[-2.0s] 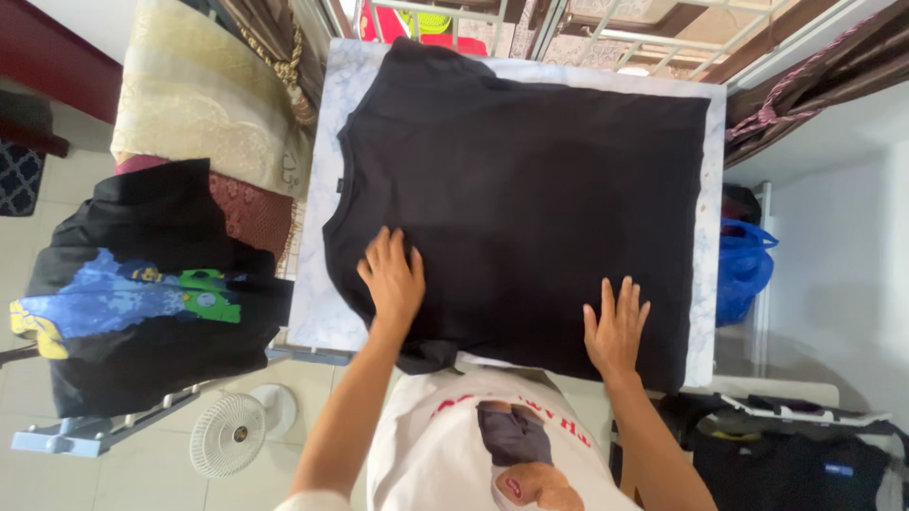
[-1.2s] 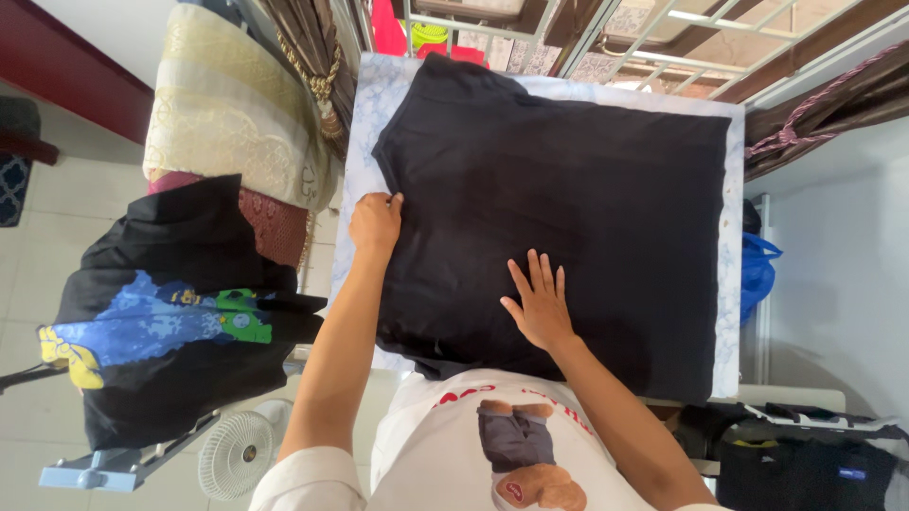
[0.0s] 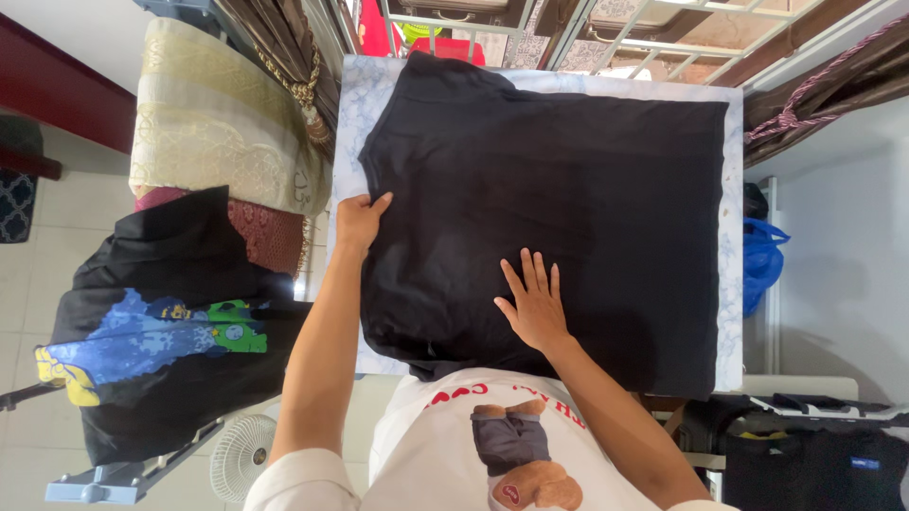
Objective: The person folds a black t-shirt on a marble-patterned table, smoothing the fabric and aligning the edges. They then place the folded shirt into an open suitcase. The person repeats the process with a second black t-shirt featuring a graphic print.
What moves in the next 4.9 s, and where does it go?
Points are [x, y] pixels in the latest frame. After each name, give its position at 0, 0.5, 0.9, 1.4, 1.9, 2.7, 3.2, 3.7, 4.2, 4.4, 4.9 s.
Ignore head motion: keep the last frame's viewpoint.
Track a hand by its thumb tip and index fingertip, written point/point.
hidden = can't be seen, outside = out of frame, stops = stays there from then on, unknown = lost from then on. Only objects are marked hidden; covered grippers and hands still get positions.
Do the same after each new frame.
black t-shirt with small green and white logo: [540, 233] [538, 228] [527, 220] [527, 200] [527, 193] [540, 222] [562, 245] [549, 249] [549, 227] [555, 231] [532, 229]
left hand: [389, 197]/[375, 216] [417, 211]/[402, 180] [465, 186]/[443, 152] [467, 156]/[445, 123] [472, 149]/[442, 116] [468, 299]/[444, 265] [488, 418]/[488, 363] [523, 392]/[522, 353] [469, 352]/[475, 344] [530, 372]/[515, 345] [472, 362]/[484, 339]
right hand: [497, 301]/[505, 261] [500, 299]/[508, 262] [583, 208]/[602, 177] [589, 175]/[605, 147] [594, 164]/[611, 132] [612, 317]/[629, 289] [568, 393]/[580, 354] [600, 378]/[598, 371] [681, 343]/[681, 336] [682, 336]/[683, 328] [716, 347]/[713, 335]

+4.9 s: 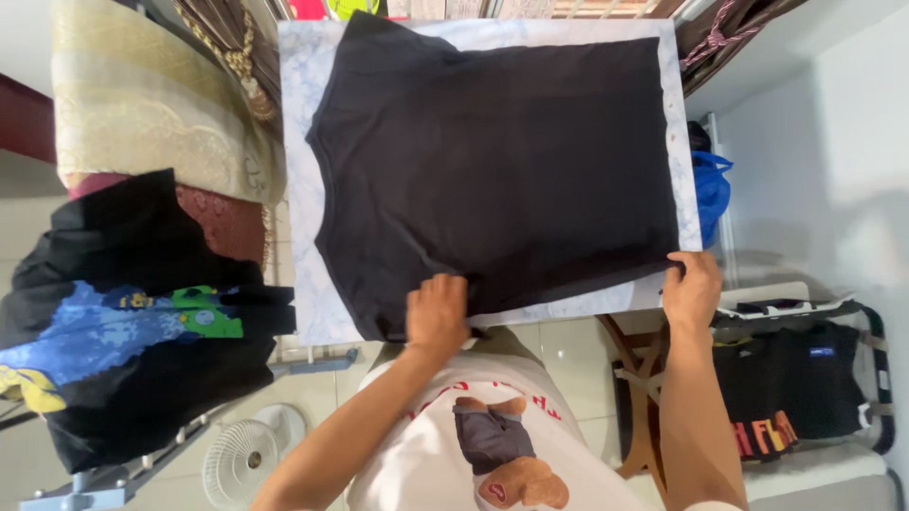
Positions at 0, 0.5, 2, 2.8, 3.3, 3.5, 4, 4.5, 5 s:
black t-shirt with small green and white logo: [490, 177] [494, 157] [495, 146] [504, 155] [502, 154] [499, 156] [504, 157] [498, 169] [489, 157]
left hand: [449, 314]/[457, 289] [366, 298]/[358, 273] [312, 231]/[300, 240] [467, 251]/[458, 234] [453, 255]/[440, 240] [441, 259]/[436, 247] [468, 223]/[460, 205] [417, 223]/[374, 208] [367, 215]/[322, 197]
right hand: [677, 267]/[673, 256] [689, 229]/[697, 220] [674, 201]/[688, 197] [679, 219]/[694, 212] [677, 221]/[687, 211] [678, 225]/[689, 212] [640, 217]/[657, 196] [631, 238]/[657, 206] [575, 191]/[591, 174]

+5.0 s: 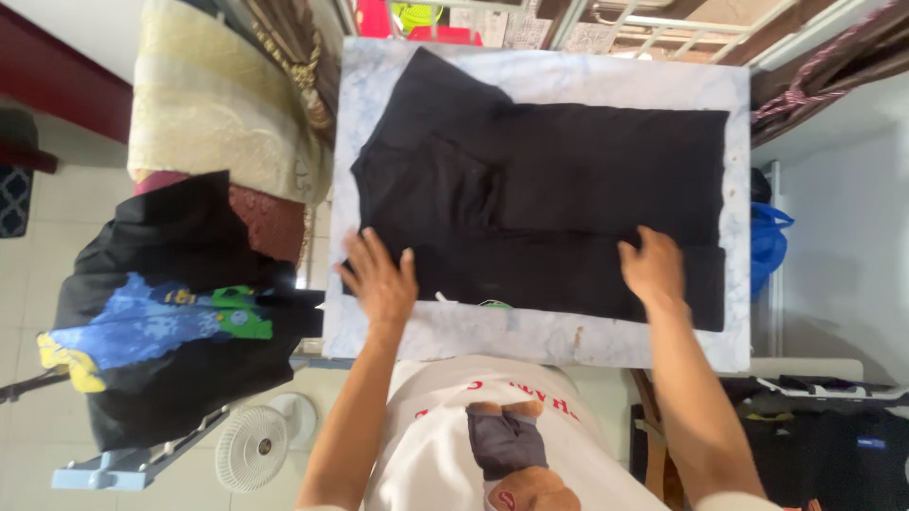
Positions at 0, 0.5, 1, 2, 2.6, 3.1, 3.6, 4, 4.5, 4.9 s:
black t-shirt with small green and white logo: [537, 203] [543, 194] [536, 209] [534, 211] [533, 206] [535, 220] [532, 215] [533, 225] [546, 232] [552, 246]
left hand: [408, 251]/[366, 230] [447, 246]/[429, 213] [402, 204]/[421, 213] [402, 217]/[393, 231] [405, 215]/[397, 206] [445, 265]/[432, 227] [436, 267]/[419, 229] [438, 278]/[421, 241] [453, 179]/[457, 154] [436, 129]/[447, 118]
right hand: [623, 243]/[642, 226] [490, 185]/[514, 183] [482, 252]/[472, 241] [498, 234]/[501, 228] [499, 236]/[505, 227] [462, 276]/[471, 239] [596, 278]/[622, 252] [651, 298]/[688, 276] [682, 235]/[698, 215] [686, 168]/[681, 133]

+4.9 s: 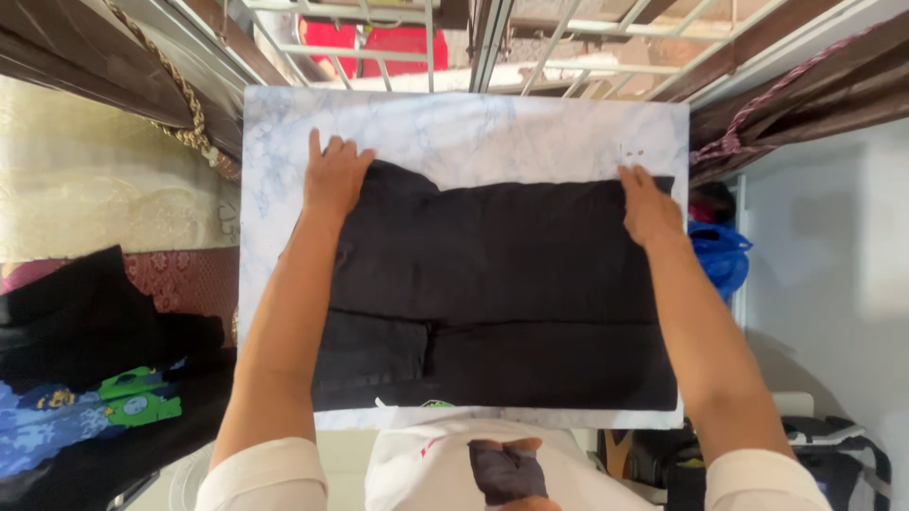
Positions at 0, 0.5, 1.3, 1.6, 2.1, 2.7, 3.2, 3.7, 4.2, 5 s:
black t-shirt with small green and white logo: [486, 291] [475, 270] [472, 314] [476, 315] [483, 325] [487, 305] [488, 300] [484, 314] [483, 307] [472, 304]
left hand: [356, 167]/[368, 153] [332, 148]/[328, 144] [323, 351]/[329, 339] [321, 358]/[329, 343] [365, 282]/[352, 258] [286, 225]/[280, 238] [290, 220]/[268, 231] [474, 284]/[464, 245] [475, 284]/[465, 244] [356, 276]/[330, 244]
right hand: [628, 205]/[623, 166] [675, 197]/[683, 188] [667, 318]/[668, 310] [676, 325]/[673, 315] [634, 291]/[639, 273] [676, 235]/[683, 243] [683, 229]/[695, 244] [482, 283]/[489, 246] [621, 264]/[644, 231] [546, 260]/[576, 226]

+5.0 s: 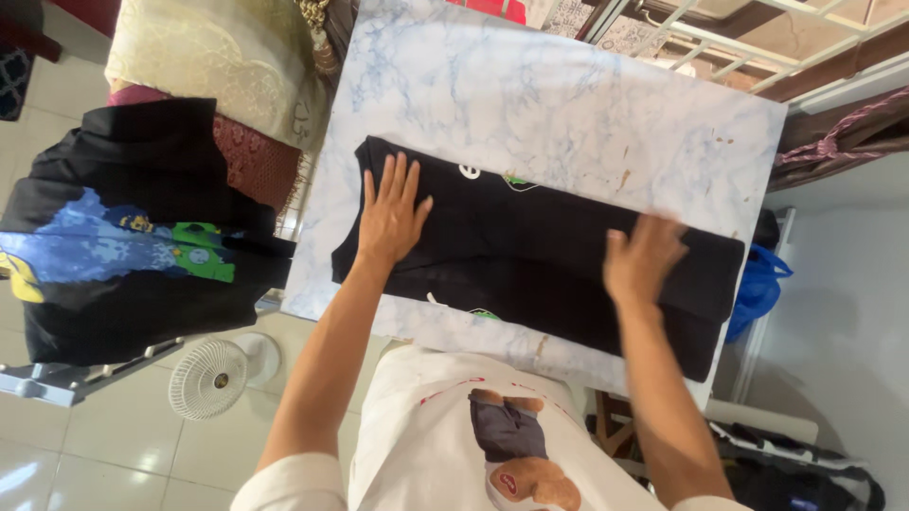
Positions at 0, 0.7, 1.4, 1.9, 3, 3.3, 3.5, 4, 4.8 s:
black t-shirt with small green and white logo: [533, 255] [516, 258] [521, 261] [524, 266] [534, 255] [532, 254] [527, 257] [503, 259] [495, 240]
left hand: [431, 199]/[415, 162] [400, 179]/[376, 143] [395, 257]/[383, 231] [381, 291]/[386, 275] [398, 181]/[384, 159] [440, 204]/[426, 164] [431, 205]/[409, 163] [404, 201]/[386, 156] [473, 243]/[488, 229]
right hand: [611, 234]/[651, 207] [419, 183]/[426, 152] [460, 250]/[469, 246] [475, 304]/[466, 289] [473, 194]/[496, 178] [449, 208]/[463, 172] [446, 210]/[462, 174] [513, 237]/[533, 209] [652, 321]/[658, 311]

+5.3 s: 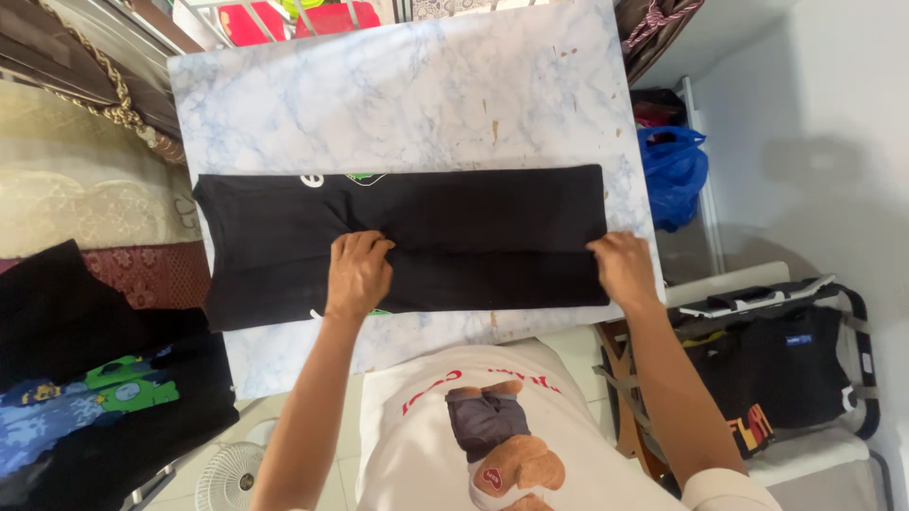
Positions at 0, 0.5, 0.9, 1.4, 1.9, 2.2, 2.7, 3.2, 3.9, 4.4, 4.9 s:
black t-shirt with small green and white logo: [408, 241] [411, 250] [407, 243] [402, 236] [429, 252] [390, 238] [367, 233] [370, 236] [375, 235] [373, 237] [375, 229]
left hand: [383, 260]/[389, 244] [511, 263]/[495, 225] [478, 251]/[448, 222] [478, 256]/[448, 223] [514, 250]/[512, 236] [407, 206]/[430, 201] [410, 214]/[390, 213] [409, 214]/[401, 194] [456, 223]/[427, 189] [416, 171]/[406, 167] [411, 164]/[393, 169]
right hand: [598, 253]/[590, 248] [552, 205]/[566, 167] [584, 229]/[617, 206] [580, 224]/[583, 217] [582, 234]/[593, 185] [455, 235]/[458, 198] [499, 179]/[494, 163] [495, 178]/[498, 176] [499, 182]/[505, 179] [494, 180]/[498, 177] [493, 173]/[499, 175]

